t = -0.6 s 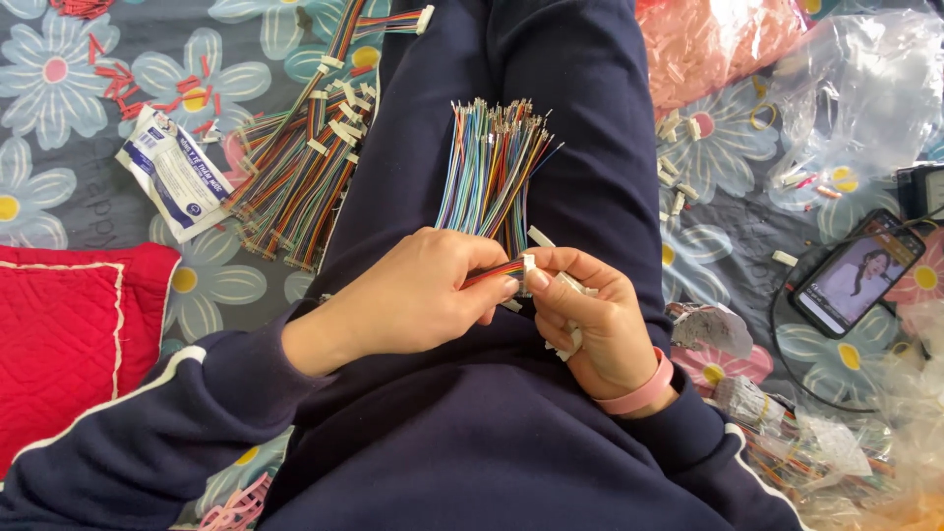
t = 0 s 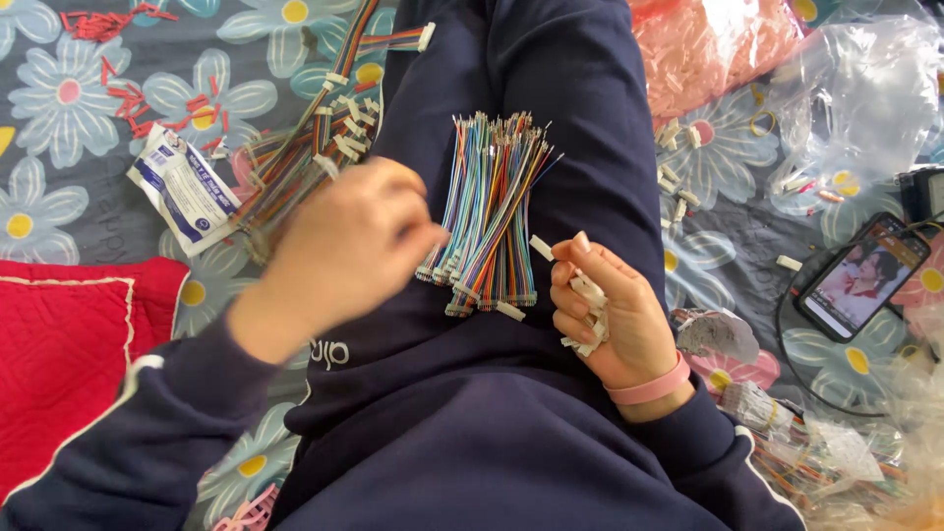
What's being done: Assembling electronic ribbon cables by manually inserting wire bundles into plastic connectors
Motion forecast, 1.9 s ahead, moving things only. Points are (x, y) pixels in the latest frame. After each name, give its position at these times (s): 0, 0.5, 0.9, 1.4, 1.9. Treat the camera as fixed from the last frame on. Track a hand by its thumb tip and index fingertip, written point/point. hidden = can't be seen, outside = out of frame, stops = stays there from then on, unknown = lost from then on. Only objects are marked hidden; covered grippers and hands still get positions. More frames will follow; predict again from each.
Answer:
multicolored ribbon cable with bare wire ends: (503, 221) (562, 232) (557, 193) (561, 188) (531, 196)
handful of white plastic connectors: (588, 313) (588, 346) (594, 332) (601, 316) hidden
left hand: (439, 235)/(413, 238) (513, 292)/(509, 308) (548, 250)/(549, 247) (573, 289)/(591, 278) (540, 160)/(565, 166)
right hand: (588, 240)/(564, 250) (545, 285)/(546, 309) (572, 306)/(594, 351) (564, 311)/(549, 301) (565, 313)/(545, 309)

